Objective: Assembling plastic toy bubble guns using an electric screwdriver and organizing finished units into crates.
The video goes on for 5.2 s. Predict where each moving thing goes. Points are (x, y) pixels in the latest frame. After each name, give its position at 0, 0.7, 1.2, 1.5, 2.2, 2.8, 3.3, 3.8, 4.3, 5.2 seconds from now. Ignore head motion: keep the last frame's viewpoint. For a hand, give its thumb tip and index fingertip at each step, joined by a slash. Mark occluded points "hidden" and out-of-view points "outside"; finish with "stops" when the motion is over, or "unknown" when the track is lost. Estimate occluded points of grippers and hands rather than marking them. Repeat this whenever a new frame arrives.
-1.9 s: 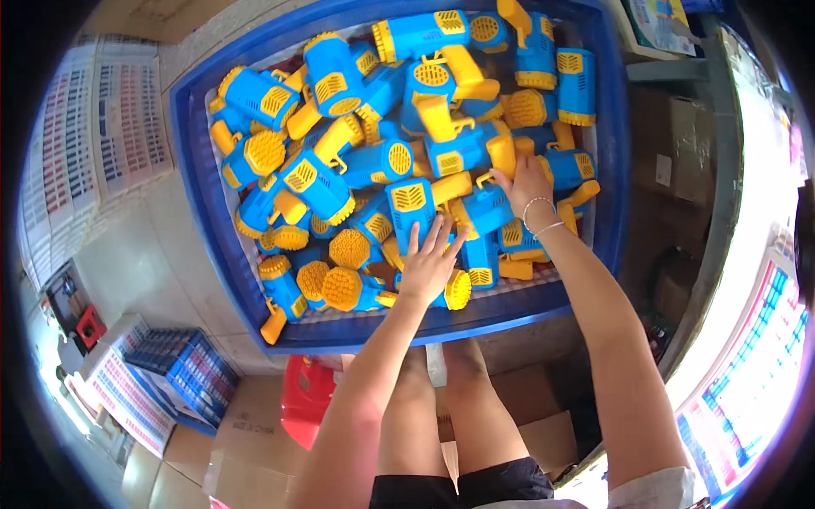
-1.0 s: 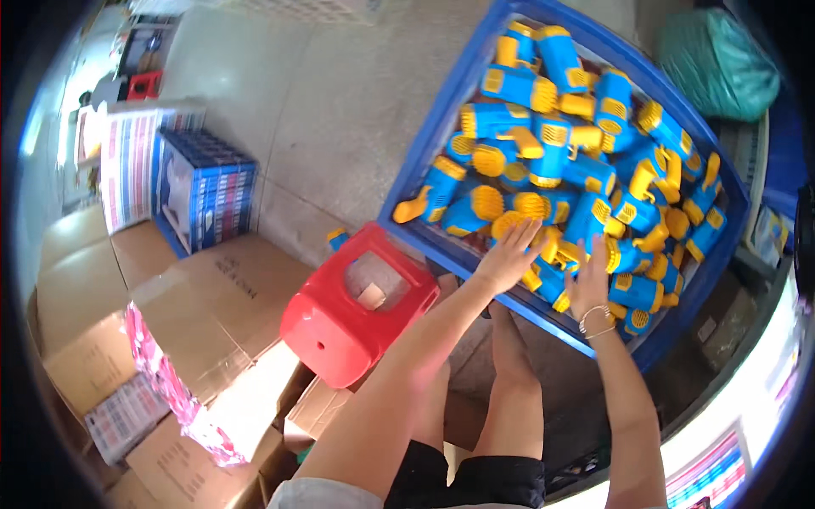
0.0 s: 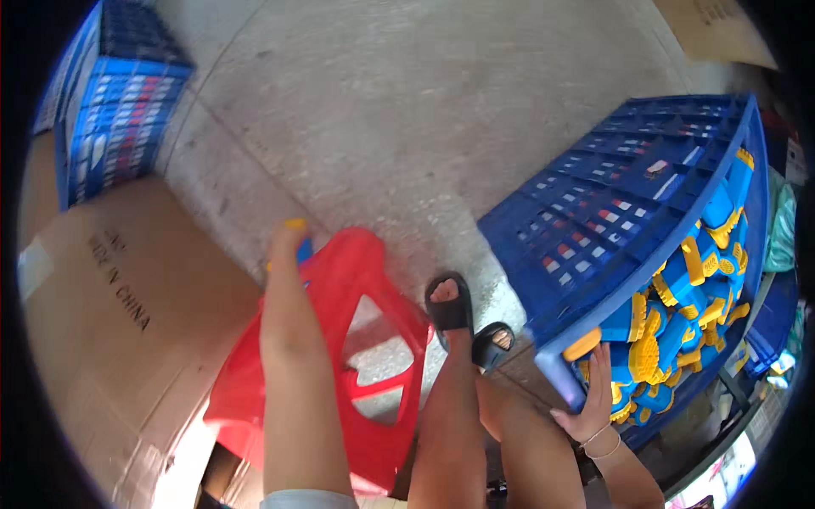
blue and yellow toy bubble gun: (295, 244) (631, 183) (608, 261) hidden hidden hidden hidden hidden hidden hidden
left hand: (322, 231)/(310, 226) (594, 290)/(650, 234) (583, 272)/(616, 265) (595, 437)/(613, 416) outside outside outside unknown
right hand: (570, 394)/(598, 354) (547, 395)/(570, 360) (604, 480)/(627, 461) outside unknown

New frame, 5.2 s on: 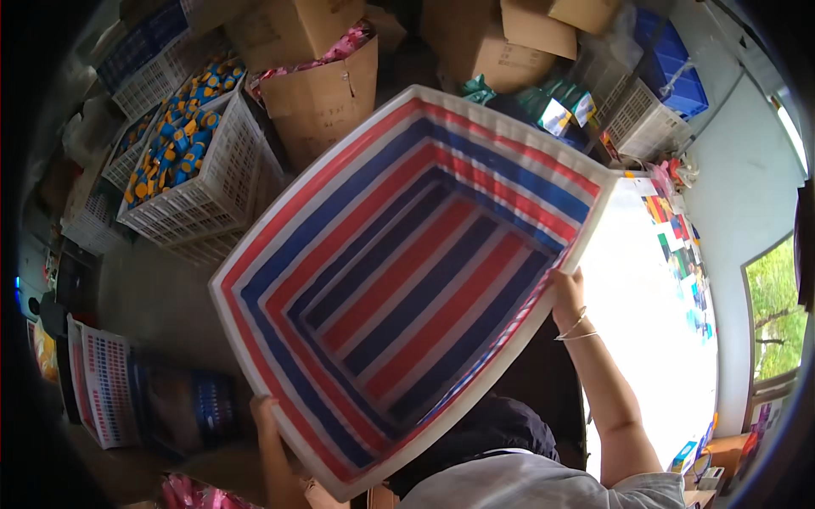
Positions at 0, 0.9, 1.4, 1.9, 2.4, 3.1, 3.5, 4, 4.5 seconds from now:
empty white crate with striped liner: (407, 286) (423, 257) (433, 247) (424, 238) (419, 211) (424, 184) stops
left hand: (271, 400)/(271, 394) (294, 284)/(282, 281) (320, 276)/(306, 267) (345, 323)/(340, 331) (340, 307)/(335, 310) (364, 247)/(368, 252) (389, 245)/(388, 248) (415, 249)/(393, 247) (402, 254)/(400, 254)
right hand: (548, 274)/(556, 261) (524, 307)/(528, 303) (544, 307)/(544, 311) (564, 324)/(578, 313) (557, 338)/(570, 324) (521, 206)/(526, 204) (532, 204)/(539, 205) (524, 227)/(534, 213) (501, 266)/(507, 257)

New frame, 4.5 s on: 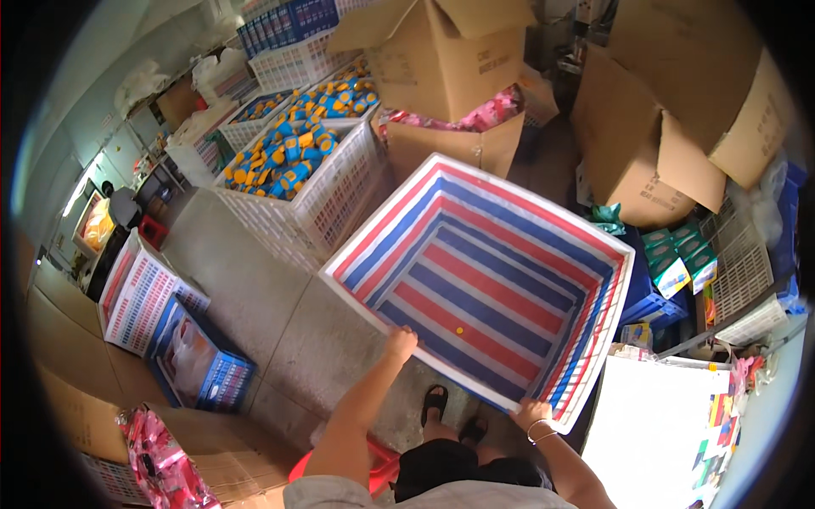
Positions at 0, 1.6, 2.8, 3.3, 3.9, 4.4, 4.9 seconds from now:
empty white crate with striped liner: (484, 290) (452, 290) (465, 328) (458, 316) (404, 225) (387, 193) (374, 193)
blue crate of toy bubble guns: hidden (435, 379) hidden hidden (399, 327) (390, 304) (359, 295)
left hand: (407, 340)/(406, 339) (401, 363)/(405, 352) (360, 436)/(358, 428) (373, 439)/(361, 431) (324, 268)/(322, 261) (344, 260)/(349, 248) (367, 242)/(360, 250)
right hand: (506, 412)/(521, 407) (515, 410)/(524, 398) (505, 419)/(509, 410) (504, 403)/(508, 390) (428, 306)/(442, 299) (431, 301)/(445, 291) (427, 272)/(439, 261)

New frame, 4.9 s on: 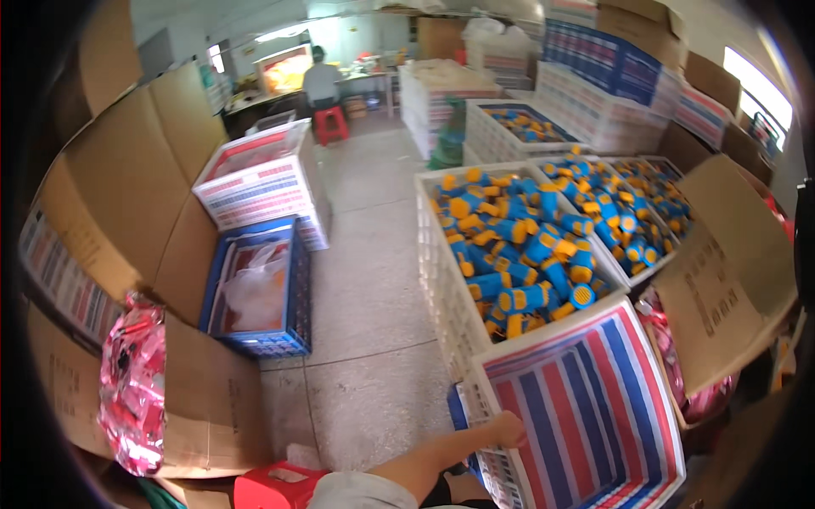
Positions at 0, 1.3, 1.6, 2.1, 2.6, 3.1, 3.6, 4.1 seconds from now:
left hand: (523, 441)/(510, 436) (254, 356)/(253, 354) (262, 271)/(262, 271) (315, 221)/(314, 219) (358, 152)/(359, 149) (464, 124)/(471, 120) (475, 130)/(476, 131) (468, 129)/(467, 130)
right hand: (528, 505)/(546, 500) (416, 251)/(421, 236) (390, 229)/(397, 215) (423, 186)/(433, 176) (446, 156)/(458, 147) (499, 157)/(510, 153) (508, 161)/(510, 163) (498, 165)/(499, 168)

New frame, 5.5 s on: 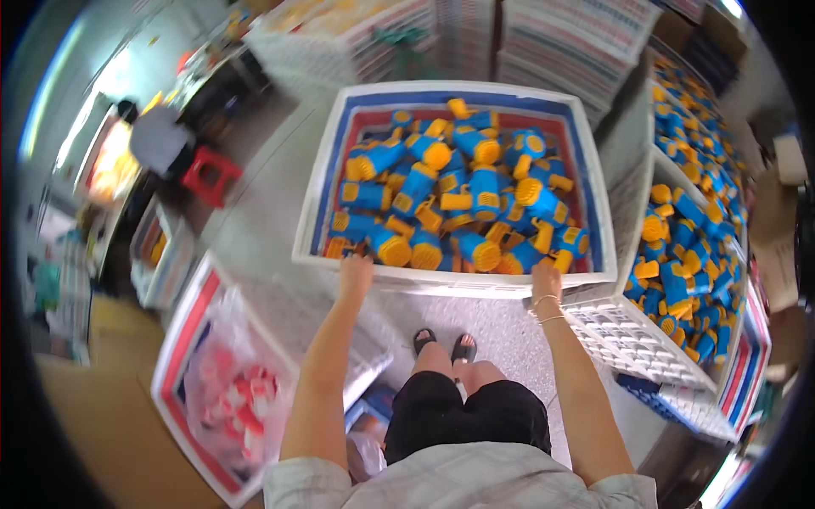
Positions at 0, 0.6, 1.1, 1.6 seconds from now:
white lined crate of toy bubble guns: (456, 191) (449, 276) (503, 305) (484, 295)
left hand: (366, 263)/(365, 265) (357, 366)/(347, 344) (556, 390)/(540, 386) (545, 395)/(540, 397)
right hand: (534, 276)/(534, 277) (461, 382)/(463, 380) (614, 383)/(613, 369) (556, 354)/(545, 348)

